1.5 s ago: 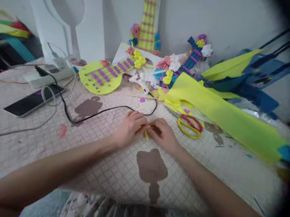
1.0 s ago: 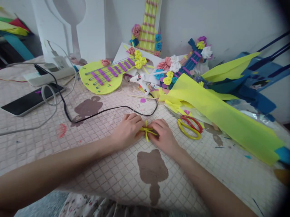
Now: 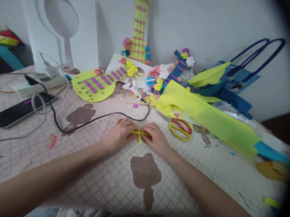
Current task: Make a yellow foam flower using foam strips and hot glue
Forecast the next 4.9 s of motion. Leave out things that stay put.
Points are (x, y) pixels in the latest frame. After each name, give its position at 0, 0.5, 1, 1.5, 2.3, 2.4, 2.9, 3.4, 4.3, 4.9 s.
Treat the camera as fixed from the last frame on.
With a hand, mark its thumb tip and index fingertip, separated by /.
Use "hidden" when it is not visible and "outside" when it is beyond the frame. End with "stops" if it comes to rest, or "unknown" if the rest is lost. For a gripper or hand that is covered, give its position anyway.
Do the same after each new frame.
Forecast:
thin wooden skewer: (135, 103) (135, 103) (135, 103) (139, 107) (142, 138) (142, 139) (146, 137) (146, 138) (147, 135) (145, 142)
left hand: (137, 135)/(138, 133) (136, 133)/(137, 134) (136, 133)/(137, 134) (134, 133)/(136, 132) (136, 136)/(137, 133) (137, 136)/(137, 135) (145, 148)/(139, 136) (134, 138)/(138, 135) (136, 139)/(141, 131) (139, 144)/(143, 140)
right hand: (142, 134)/(141, 135) (148, 130)/(146, 128) (140, 103)/(136, 104) (145, 110)/(140, 110) (146, 139)/(143, 132) (146, 137)/(144, 135) (148, 135)/(147, 136) (148, 136)/(147, 136) (150, 137)/(148, 137) (148, 144)/(146, 145)

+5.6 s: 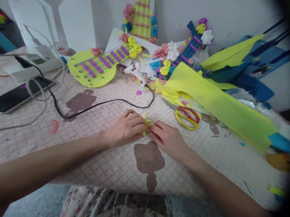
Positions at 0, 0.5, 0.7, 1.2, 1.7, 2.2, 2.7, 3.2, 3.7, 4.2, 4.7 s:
yellow foam strip flower: (145, 122) (146, 122) (146, 122) (145, 122) (145, 121) (144, 119) (144, 118) stops
thin wooden skewer: (149, 131) (150, 131) (150, 131) (149, 130) (150, 129) (148, 129) (148, 126) stops
left hand: (144, 133)/(148, 131) (146, 132)/(143, 134) (146, 132)/(145, 134) (143, 131)/(144, 130) (142, 128)/(144, 128) (142, 128)/(143, 128) (141, 126)/(145, 125) (145, 126)/(144, 127) (145, 125)/(142, 127) (145, 126)/(142, 127) (144, 125)/(143, 125)
right hand: (152, 133)/(149, 132) (151, 133)/(149, 132) (151, 133)/(149, 132) (151, 132)/(149, 131) (152, 131)/(150, 131) (153, 131)/(149, 130) (151, 127)/(149, 128) (150, 128)/(148, 127) (149, 127)/(147, 128) (149, 128)/(147, 129) (150, 126)/(147, 126)

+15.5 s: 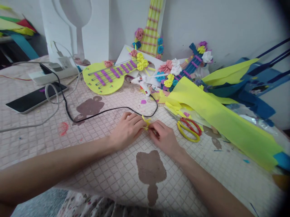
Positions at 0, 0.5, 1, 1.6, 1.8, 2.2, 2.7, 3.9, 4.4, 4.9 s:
thin wooden skewer: (150, 128) (150, 128) (150, 129) (149, 132) (150, 133) (157, 135) stops
left hand: (143, 127)/(145, 128) (144, 128)/(145, 128) (145, 129)/(145, 129) (143, 129)/(143, 131) (141, 131)/(141, 131) (140, 132)/(140, 132) (140, 132)/(140, 133) (142, 131)/(142, 132) stops
right hand: (151, 130)/(149, 131) (151, 130)/(149, 132) (151, 130)/(150, 132) (149, 132)/(148, 133) (148, 133)/(147, 134) (146, 134)/(146, 134) (146, 134)/(145, 135) (146, 134)/(144, 134) stops

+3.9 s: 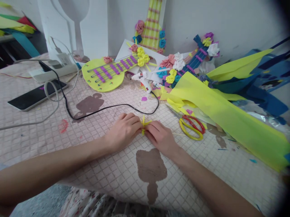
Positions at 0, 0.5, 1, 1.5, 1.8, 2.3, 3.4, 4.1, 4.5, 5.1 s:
thin wooden skewer: (159, 132) (158, 132) (159, 132) (157, 132) (156, 131) (150, 131) (157, 133) stops
right hand: (147, 131)/(144, 132) (147, 130)/(146, 131) (148, 130)/(146, 131) (144, 135)/(148, 137) (144, 134)/(147, 138) (147, 132)/(148, 132) (147, 130)/(146, 131) (147, 130)/(147, 134) (146, 134)/(150, 137) (143, 138)/(144, 141)

